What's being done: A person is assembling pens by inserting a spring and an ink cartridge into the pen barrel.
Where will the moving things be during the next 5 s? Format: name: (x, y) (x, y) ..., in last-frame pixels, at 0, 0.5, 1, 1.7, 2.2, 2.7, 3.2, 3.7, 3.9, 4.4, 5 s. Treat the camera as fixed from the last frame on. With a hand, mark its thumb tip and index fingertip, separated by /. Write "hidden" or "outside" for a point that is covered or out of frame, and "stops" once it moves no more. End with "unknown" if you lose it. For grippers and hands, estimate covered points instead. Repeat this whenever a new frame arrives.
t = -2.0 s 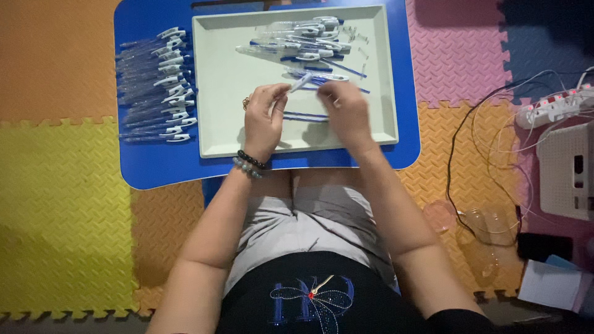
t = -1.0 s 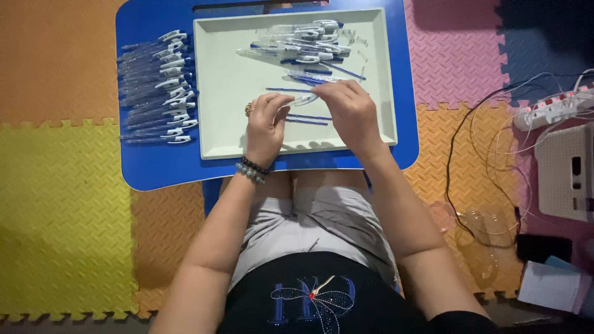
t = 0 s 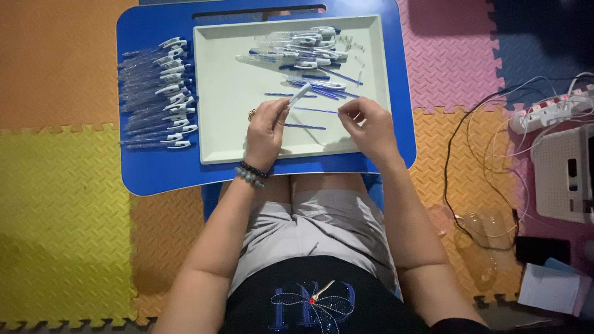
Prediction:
clear pen barrel with white clip: (293, 99) (294, 101) (293, 102) (290, 101) (290, 101) (282, 94) (282, 97) (287, 99) (288, 100) stops
blue ink cartridge: (316, 110) (348, 86) (346, 90) (330, 75) (310, 85) hidden hidden hidden hidden hidden hidden
blue pen plunger: hidden hidden hidden hidden hidden hidden (316, 73) (314, 81) (324, 85) (317, 84) (307, 74)
right hand: (342, 115)/(342, 110) (377, 83)/(389, 73) (375, 87)/(388, 77) (355, 61)/(364, 45) (318, 80)/(316, 60) (333, 75)/(328, 79) (329, 74)/(330, 77) (325, 85)/(319, 82) (333, 79)/(334, 80) (324, 74)/(328, 81) (307, 75)/(305, 62)

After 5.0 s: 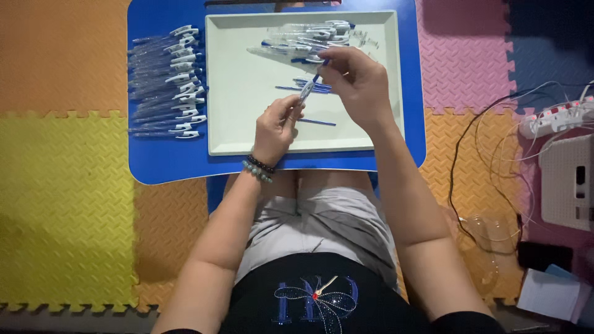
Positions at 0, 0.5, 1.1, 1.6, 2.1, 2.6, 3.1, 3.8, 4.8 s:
clear pen barrel with white clip: (303, 96) (303, 93) (302, 93) (302, 91) (301, 92) (237, 61) (170, 35) (158, 23) (158, 23)
left hand: (298, 110)/(301, 99) (297, 108)/(300, 97) (298, 108)/(299, 98) (294, 105)/(296, 96) (294, 105)/(296, 96) (227, 71)/(234, 61) (156, 46)/(166, 33) (291, 43)/(300, 26) (314, 89)/(315, 84)
right hand: (321, 69)/(320, 56) (318, 66)/(319, 55) (316, 68)/(326, 56) (320, 70)/(322, 76) (319, 73)/(320, 79) (355, 72)/(352, 68) (372, 72)/(369, 71) (377, 73)/(375, 76) (368, 81)/(372, 70)

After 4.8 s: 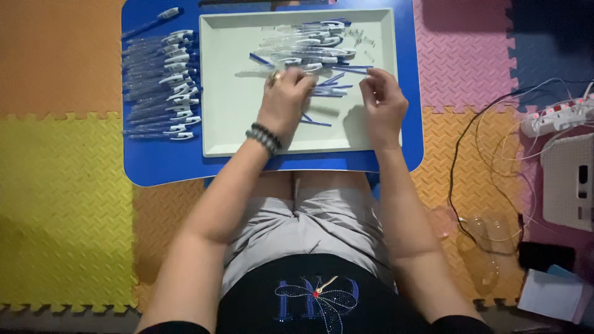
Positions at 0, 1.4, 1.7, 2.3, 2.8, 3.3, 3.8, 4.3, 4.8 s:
clear pen barrel with white clip: (314, 88) (285, 97) (296, 102) (300, 112) (300, 110) (282, 100) (274, 91) (283, 97) (283, 101)
blue ink cartridge: (314, 122) (309, 122) (318, 105) (346, 97) (320, 102) hidden hidden hidden hidden
blue pen plunger: (261, 60) (261, 60) (261, 60) (261, 60) (261, 60) (261, 60) (257, 59) (317, 59) (331, 89)
left hand: (311, 90)/(311, 85) (278, 111)/(280, 100) (287, 114)/(291, 104) (290, 120)/(296, 110) (290, 119)/(296, 109) (279, 113)/(279, 102) (274, 112)/(273, 101) (284, 117)/(281, 106) (280, 120)/(278, 111)
right hand: (365, 82)/(369, 71) (332, 125)/(334, 123) (337, 109)/(341, 107) (382, 82)/(391, 81) (327, 99)/(334, 96) (298, 56)/(301, 56) (271, 63)/(270, 69) (318, 64)/(318, 42) (329, 88)/(331, 71)

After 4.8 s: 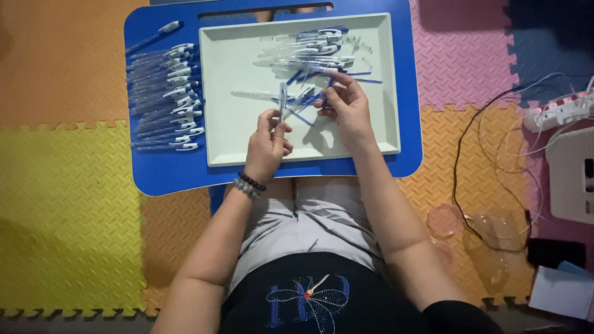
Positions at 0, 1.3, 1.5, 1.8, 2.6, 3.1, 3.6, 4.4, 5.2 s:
clear pen barrel with white clip: (282, 104) (286, 103) (294, 102) (297, 112) (301, 118) stops
blue pen plunger: (329, 91) (335, 100) (336, 102) (332, 105) (329, 102) (332, 99) (333, 99) (331, 100) (332, 94)
left hand: (280, 123)/(278, 114) (283, 124)/(281, 110) (288, 111)/(288, 104) (290, 122)/(290, 114) (293, 126)/(296, 118) (291, 124)/(296, 116) (292, 125)/(296, 117) (290, 124)/(295, 115) (291, 129)/(296, 120)
right hand: (327, 89)/(329, 73) (334, 135)/(323, 122) (341, 98)/(336, 85) (338, 96)/(333, 86) (337, 99)/(335, 88) (341, 96)/(337, 85) (339, 96)/(338, 87) (337, 97)/(336, 89) (334, 87)/(334, 85)

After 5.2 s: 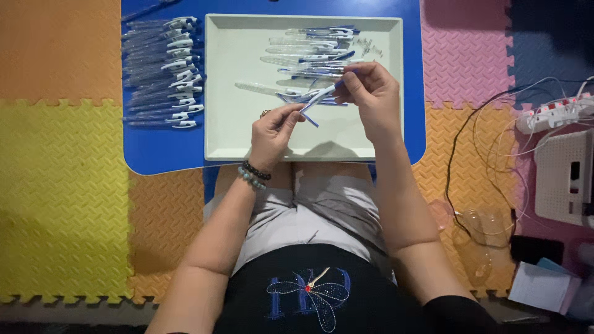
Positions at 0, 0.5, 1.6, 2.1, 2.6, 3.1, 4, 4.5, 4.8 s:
clear pen barrel with white clip: (312, 101) (312, 102) (311, 101) (312, 103) (312, 106) (314, 105) (165, 62) hidden hidden
clear pen barrel with white clip: hidden hidden hidden hidden hidden hidden (294, 104) (296, 101) (311, 99)
left hand: (298, 115)/(303, 106) (298, 115)/(302, 106) (299, 114)/(303, 105) (298, 111)/(304, 106) (302, 114)/(305, 107) (301, 113)/(306, 106) (155, 63)/(156, 49) (284, 111)/(284, 103) (300, 112)/(302, 102)
right hand: (346, 73)/(345, 72) (346, 72)/(347, 71) (343, 74)/(346, 78) (336, 84)/(338, 88) (336, 88)/(342, 96) (338, 86)/(343, 91) (384, 69)/(385, 68) (381, 66)/(380, 67) (353, 70)/(357, 64)

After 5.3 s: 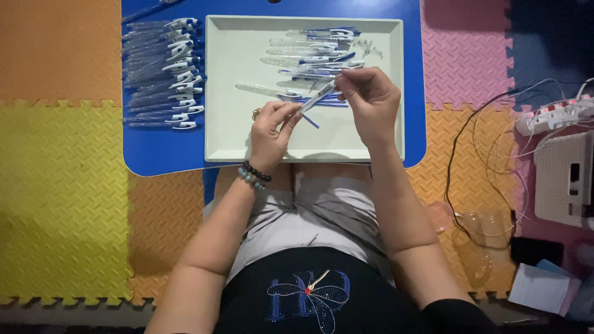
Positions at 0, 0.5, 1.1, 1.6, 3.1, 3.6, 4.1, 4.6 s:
clear pen barrel with white clip: (311, 101) (296, 91) (297, 91) (301, 95) (290, 86) (272, 84) (271, 83) (283, 92)
blue ink cartridge: hidden hidden (327, 90) (354, 72) hidden hidden hidden hidden
left hand: (300, 114)/(301, 104) (287, 107)/(290, 97) (286, 107)/(290, 98) (289, 109)/(291, 100) (277, 105)/(282, 97) (269, 104)/(276, 96) (279, 108)/(268, 84) (284, 110)/(280, 94)
right hand: (339, 79)/(343, 74) (329, 92)/(324, 92) (347, 87)/(346, 89) (381, 69)/(378, 69) (352, 62)/(347, 59) (345, 78)/(343, 74) (365, 73)/(365, 71) (361, 82)/(365, 76)

